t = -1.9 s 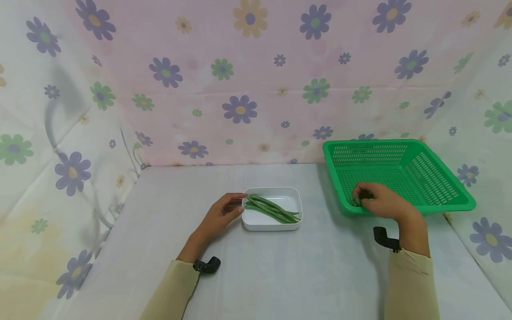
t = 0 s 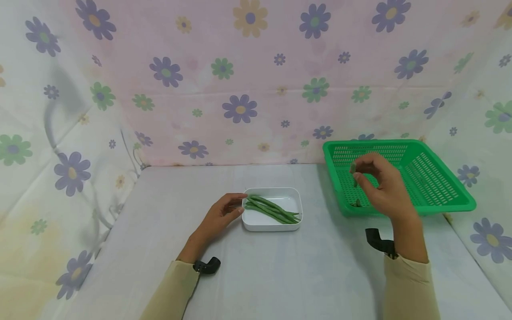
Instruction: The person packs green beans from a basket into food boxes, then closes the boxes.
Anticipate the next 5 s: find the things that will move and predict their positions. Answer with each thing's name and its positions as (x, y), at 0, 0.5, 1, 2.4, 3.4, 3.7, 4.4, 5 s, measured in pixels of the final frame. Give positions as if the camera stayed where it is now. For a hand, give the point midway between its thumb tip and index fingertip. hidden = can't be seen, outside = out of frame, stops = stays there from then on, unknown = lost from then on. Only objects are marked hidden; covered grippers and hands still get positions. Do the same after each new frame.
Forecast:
green bean: (355, 177) (344, 172) (316, 182) (277, 198) (272, 206) hidden hidden hidden
right hand: (349, 172) (339, 167) (311, 177) (269, 199) (285, 197) (315, 179) (349, 186) (349, 199)

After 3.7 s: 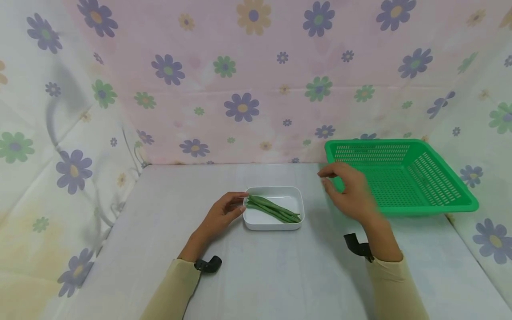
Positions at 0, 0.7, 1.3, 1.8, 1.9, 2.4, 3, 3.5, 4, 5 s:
green bean: hidden hidden hidden (360, 201) (360, 202) (360, 201) (364, 198) (363, 186) (351, 181) (293, 201)
right hand: (317, 179) (351, 185) (351, 198) (351, 201) (350, 201) (350, 201) (355, 190) (360, 173) (346, 169) (279, 190)

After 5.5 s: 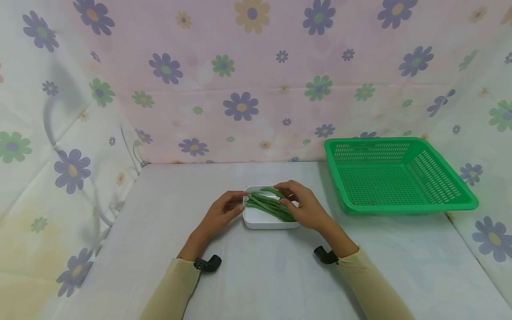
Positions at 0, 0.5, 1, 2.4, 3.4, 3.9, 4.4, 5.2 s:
green bean: hidden hidden hidden hidden hidden (358, 201) (366, 203) (370, 193)
right hand: (271, 195) (273, 203) (283, 197) (341, 194) (344, 199) (348, 202) (356, 204) (356, 184)

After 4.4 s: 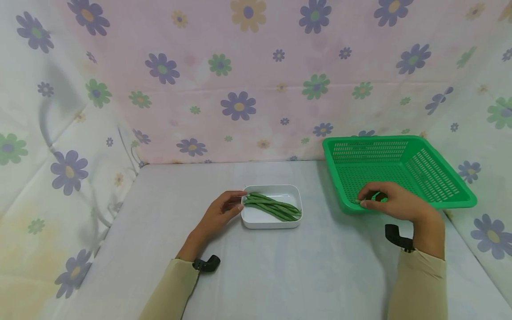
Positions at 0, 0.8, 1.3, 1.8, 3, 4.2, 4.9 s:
green bean: (364, 202) (368, 192) (357, 182) (349, 179) (306, 193) (294, 197) (280, 198)
right hand: (354, 203) (354, 183) (351, 173) (344, 166) (293, 181) (284, 185) (270, 196)

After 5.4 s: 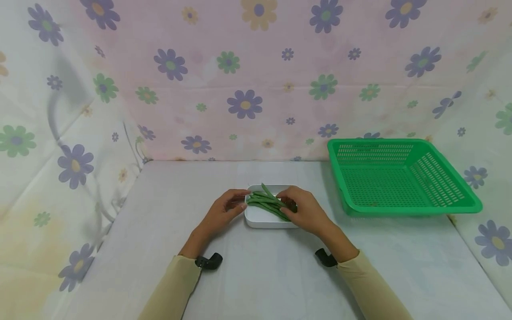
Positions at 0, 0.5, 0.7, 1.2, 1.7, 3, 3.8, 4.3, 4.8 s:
right hand: (274, 204) (275, 209) (275, 210) (283, 206) (307, 194) (348, 179) (346, 193) (353, 200) (352, 199)

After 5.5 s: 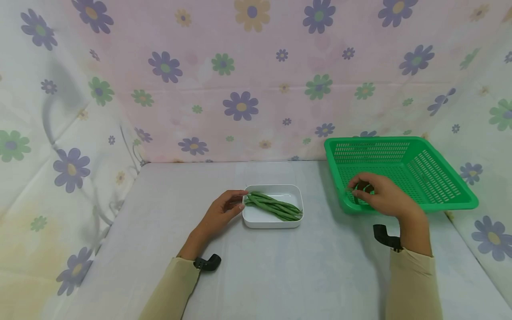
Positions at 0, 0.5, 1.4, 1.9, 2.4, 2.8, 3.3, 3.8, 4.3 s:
green bean: (354, 196) (350, 190) (338, 174) (314, 179) (293, 194) (289, 196) (285, 194) (278, 190) (274, 201)
right hand: (345, 191) (342, 181) (334, 164) (311, 172) (288, 185) (280, 190) (276, 193) (276, 196) (274, 204)

